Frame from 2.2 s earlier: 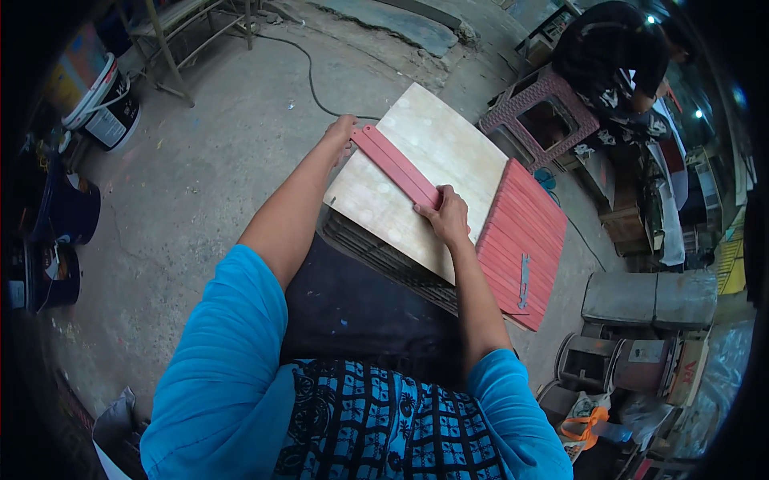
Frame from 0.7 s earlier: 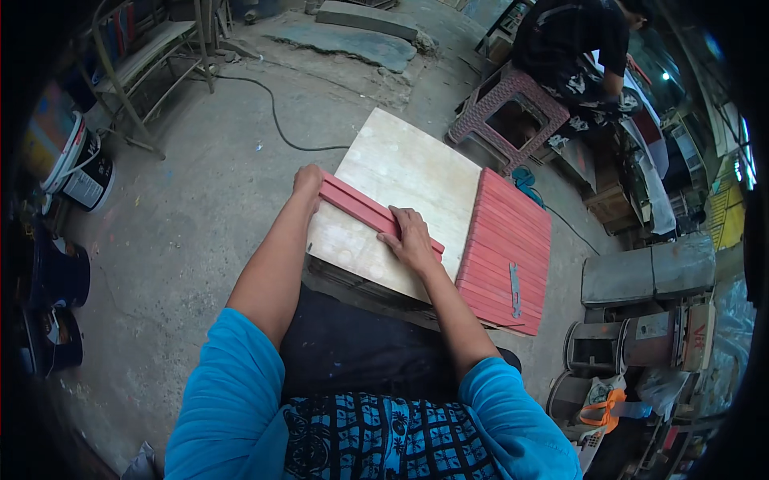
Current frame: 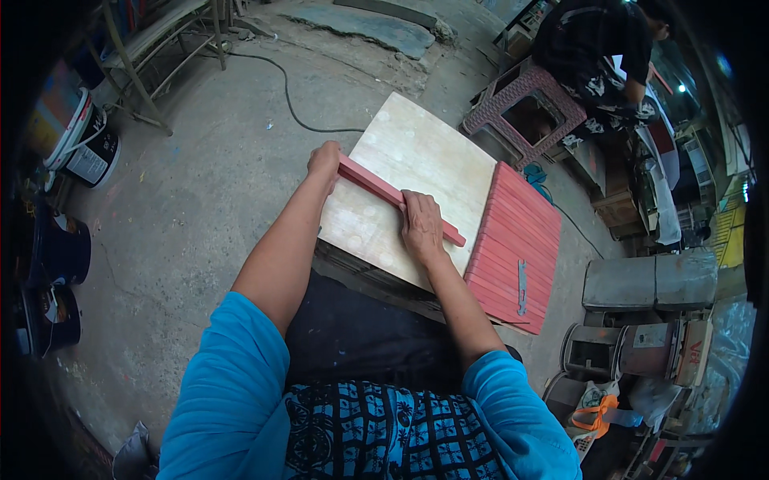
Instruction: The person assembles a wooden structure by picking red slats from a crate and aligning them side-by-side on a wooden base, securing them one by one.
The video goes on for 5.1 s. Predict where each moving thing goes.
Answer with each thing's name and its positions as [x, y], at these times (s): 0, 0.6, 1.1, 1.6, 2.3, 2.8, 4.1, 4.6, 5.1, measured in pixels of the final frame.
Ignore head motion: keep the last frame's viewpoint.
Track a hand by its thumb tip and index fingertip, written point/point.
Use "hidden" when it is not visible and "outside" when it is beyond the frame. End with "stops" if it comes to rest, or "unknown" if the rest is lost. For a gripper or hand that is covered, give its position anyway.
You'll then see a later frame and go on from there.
short red wooden slats: [398, 198] [414, 159] [427, 121] [427, 117] [427, 117] [427, 117] [427, 117] [430, 125] [412, 151]
thin wooden stick: hidden hidden hidden hidden hidden hidden [466, 223] [438, 102] [429, 98]
left hand: [337, 146]/[336, 151] [381, 151]/[369, 127] [423, 199]/[425, 175] [401, 194]/[408, 174] [400, 224]/[409, 207] [400, 224]/[408, 207] [463, 224]/[465, 237] [431, 108]/[427, 111] [427, 106]/[423, 111]
right hand: [401, 207]/[404, 192] [419, 173]/[423, 152] [431, 132]/[433, 114] [531, 157]/[548, 130] [458, 372]/[458, 369] [447, 357]/[447, 364] [539, 340]/[537, 333] [525, 296]/[530, 292] [516, 299]/[528, 295]

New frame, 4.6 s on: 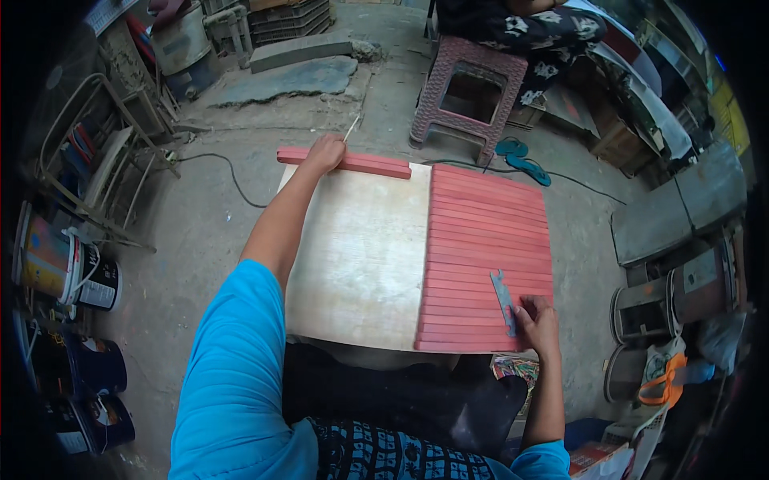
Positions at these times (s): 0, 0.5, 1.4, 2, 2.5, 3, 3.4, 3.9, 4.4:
short red wooden slats: [348, 162] [342, 195] stops
thin wooden stick: [346, 136] [336, 136] [336, 130] [330, 129] [336, 137] [335, 139] [335, 130] stops
flat metal wrench: [503, 301] [506, 300] [509, 300] [510, 301] [509, 300] [510, 300] [509, 299] [512, 296] [521, 291]
left hand: [340, 145]/[340, 150] [337, 144]/[335, 152] [339, 133]/[344, 140] [322, 128]/[331, 119] [328, 123]/[334, 132] [332, 124]/[333, 135] [336, 129]/[336, 139] stops

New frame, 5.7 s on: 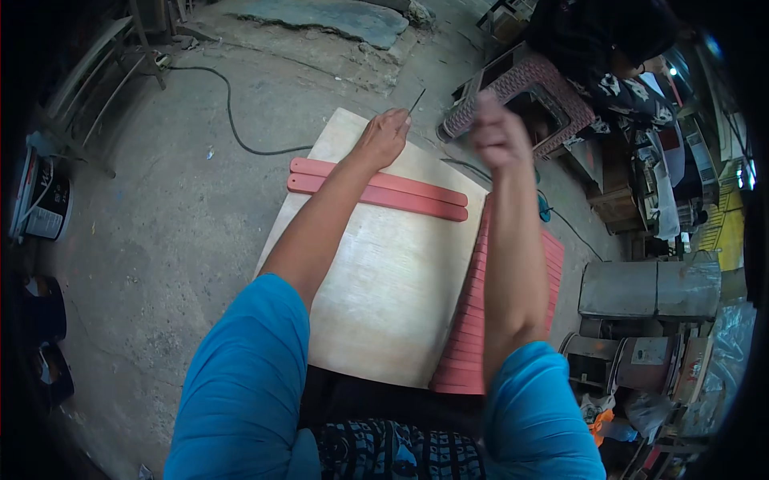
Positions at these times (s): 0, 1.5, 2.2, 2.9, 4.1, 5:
short red wooden slats: [380, 190] [365, 182] [363, 190] [369, 152] [376, 135] [397, 138]
left hand: [408, 119]/[403, 121] [295, 153]/[293, 142] [293, 182]/[303, 154] [314, 142]/[320, 114] [327, 110]/[323, 90] [327, 116]/[326, 90]
right hand: [489, 93]/[490, 100] [415, 211]/[422, 179] [414, 221]/[421, 187] [408, 194]/[418, 164] [415, 170]/[421, 141] [464, 184]/[474, 164]

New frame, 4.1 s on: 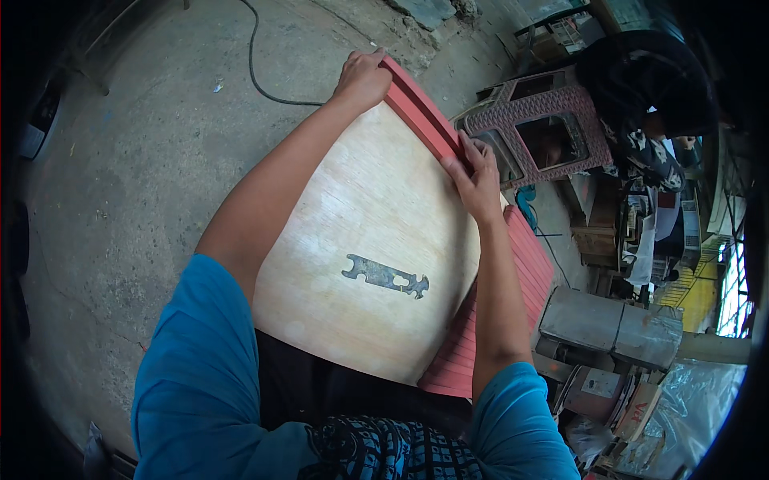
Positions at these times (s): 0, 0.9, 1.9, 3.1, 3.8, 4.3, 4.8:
short red wooden slats: [427, 116] [444, 126] stops
bundle of long red wooden slats: hidden hidden hidden hidden outside [496, 478] [488, 478]
left hand: [381, 73]/[379, 51] [379, 79]/[383, 52] [371, 76]/[380, 53] [375, 74]/[385, 14] [473, 474]/[494, 468] [450, 455]/[464, 452] [447, 454]/[462, 448]
right hand: [452, 163]/[466, 137] [488, 190]/[501, 173] [489, 196]/[502, 176] unknown

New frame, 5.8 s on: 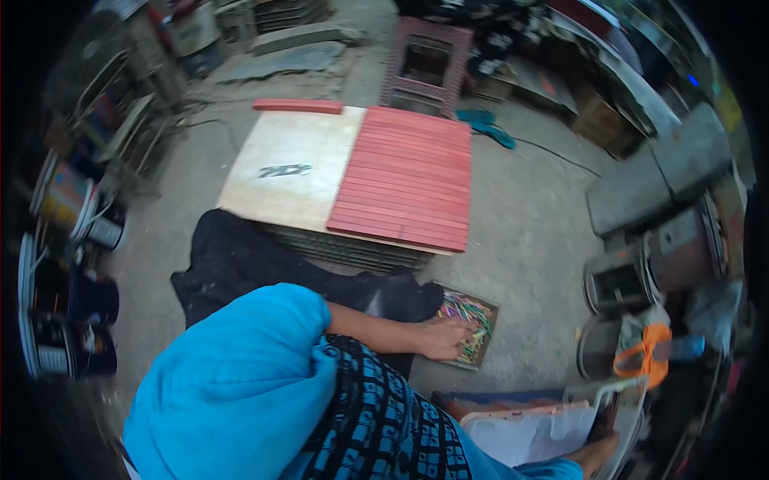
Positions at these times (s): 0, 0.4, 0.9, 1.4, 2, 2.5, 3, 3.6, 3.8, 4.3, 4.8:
bundle of long red wooden slats: [604, 426] [607, 439] [590, 345] [338, 212] [293, 215] [277, 138] [301, 144] [303, 144] [302, 139] [305, 132] [304, 131]
left hand: [457, 349]/[471, 340] [446, 338]/[458, 333] [497, 325]/[519, 316] [307, 215]/[335, 211] [242, 204]/[278, 190] [202, 135]/[215, 133] [226, 131]/[234, 134] [227, 135]/[239, 129] [227, 132]/[239, 125] [231, 127]/[241, 120] [230, 127]/[239, 119]
right hand: [609, 426]/[609, 428] [590, 456]/[595, 454] [535, 425]/[562, 392] [316, 273]/[335, 249] [256, 271]/[289, 230] [282, 161]/[281, 124] [301, 160]/[299, 127] [333, 157]/[356, 126] [333, 152]/[359, 123] [346, 142]/[361, 113] [346, 141]/[359, 111]

